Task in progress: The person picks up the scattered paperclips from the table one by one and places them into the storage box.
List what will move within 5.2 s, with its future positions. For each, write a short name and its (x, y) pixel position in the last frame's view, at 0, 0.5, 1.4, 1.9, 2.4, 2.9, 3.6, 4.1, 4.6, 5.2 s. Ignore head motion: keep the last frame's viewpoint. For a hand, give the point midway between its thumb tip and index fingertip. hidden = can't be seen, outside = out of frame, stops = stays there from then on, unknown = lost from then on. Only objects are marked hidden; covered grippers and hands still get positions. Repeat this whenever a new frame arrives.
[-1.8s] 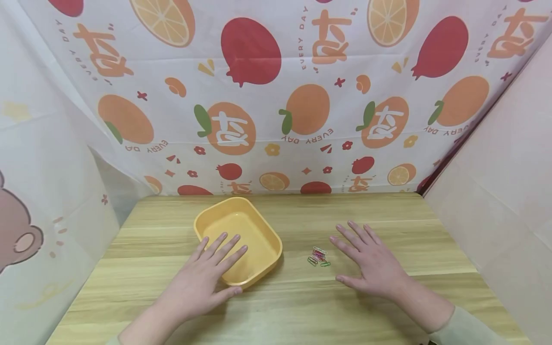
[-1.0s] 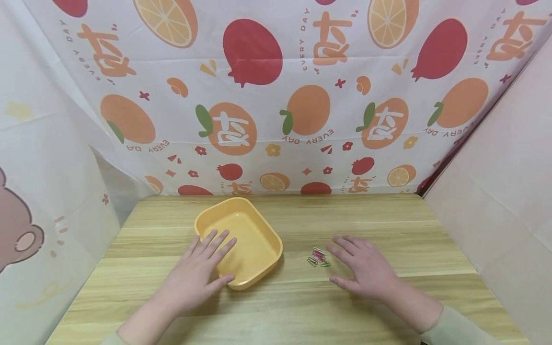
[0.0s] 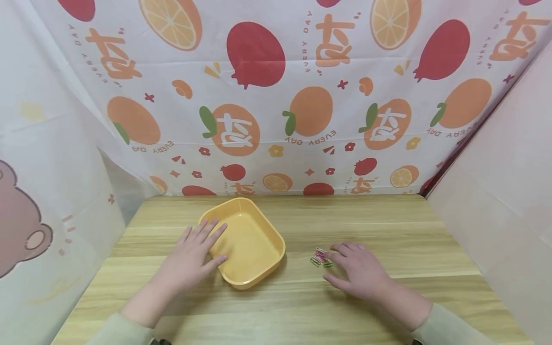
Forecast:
left hand: (211, 241) (209, 231) (206, 217) (202, 213) (205, 213) unknown
right hand: (309, 267) (311, 263) (314, 256) (314, 254) (313, 254) (312, 254) (313, 255) (313, 256) (313, 256) (312, 250)

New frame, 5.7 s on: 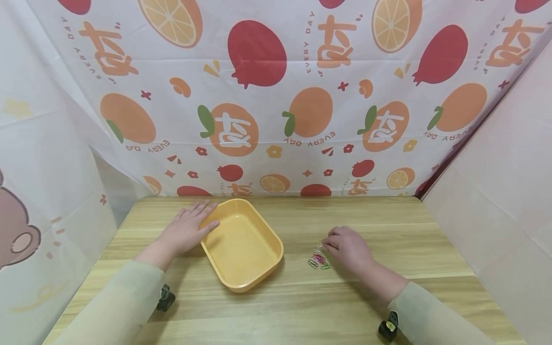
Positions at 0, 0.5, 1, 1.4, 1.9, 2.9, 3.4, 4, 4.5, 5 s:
white paperclip: (320, 247) (312, 238) (289, 237) (272, 239) (255, 251) (245, 258) stops
right hand: (309, 247) (300, 240) (275, 235) (257, 239) (243, 249) (236, 258) (233, 257) (236, 245) (257, 237) (287, 249)

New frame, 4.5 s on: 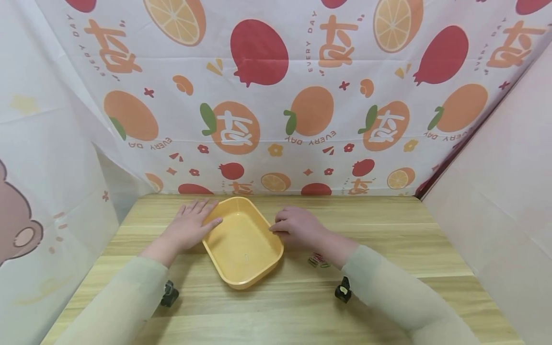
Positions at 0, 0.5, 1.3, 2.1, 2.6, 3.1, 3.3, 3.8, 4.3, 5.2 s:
white paperclip: (317, 250) (317, 250) (317, 250) (317, 250) (316, 250) (316, 250) (316, 250) (316, 251) (315, 246) (309, 233)
right hand: (257, 235) (287, 247) (305, 257) (305, 251) (304, 252) (305, 252) (305, 252) (305, 252) (304, 247) (297, 235)

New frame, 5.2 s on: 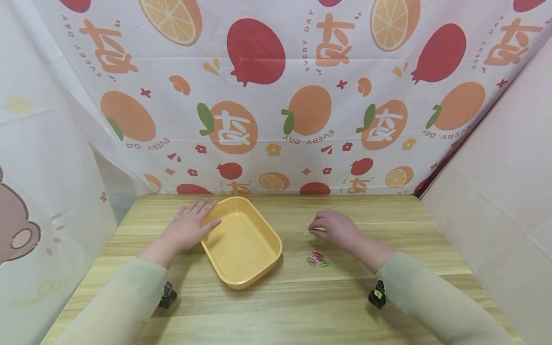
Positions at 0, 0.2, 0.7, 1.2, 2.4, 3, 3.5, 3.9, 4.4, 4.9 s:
white paperclip: (307, 233) (304, 231) (293, 229) (267, 233) (240, 255) stops
right hand: (296, 234) (292, 233) (278, 229) (255, 232) (233, 255) (235, 249) (231, 242) (245, 235) (280, 243) (304, 250)

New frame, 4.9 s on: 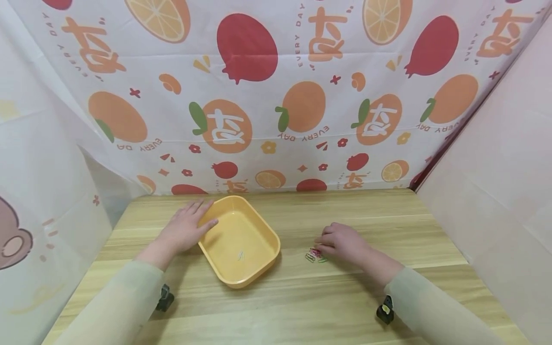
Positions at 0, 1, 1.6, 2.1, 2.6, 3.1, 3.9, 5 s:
red paperclip: (315, 251) (314, 251) (314, 250) (316, 250) (316, 249) (315, 248) (314, 238) (299, 229)
right hand: (302, 248) (302, 255) (303, 253) (305, 252) (305, 250) (305, 250) (303, 238) (286, 228)

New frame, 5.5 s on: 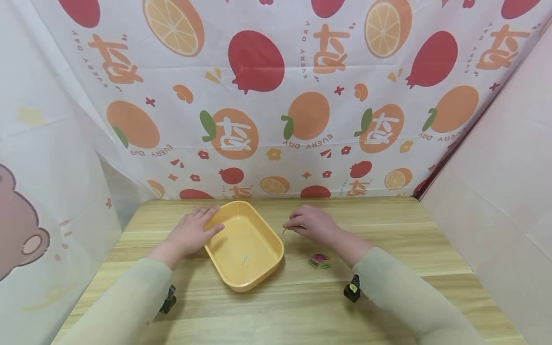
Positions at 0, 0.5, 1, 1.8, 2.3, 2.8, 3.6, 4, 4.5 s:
red paperclip: (284, 230) (264, 236) (253, 250) (247, 258) stops
right hand: (272, 230) (252, 235) (239, 248) (234, 255) (232, 252) (237, 240) (279, 243) (303, 253) (308, 255)

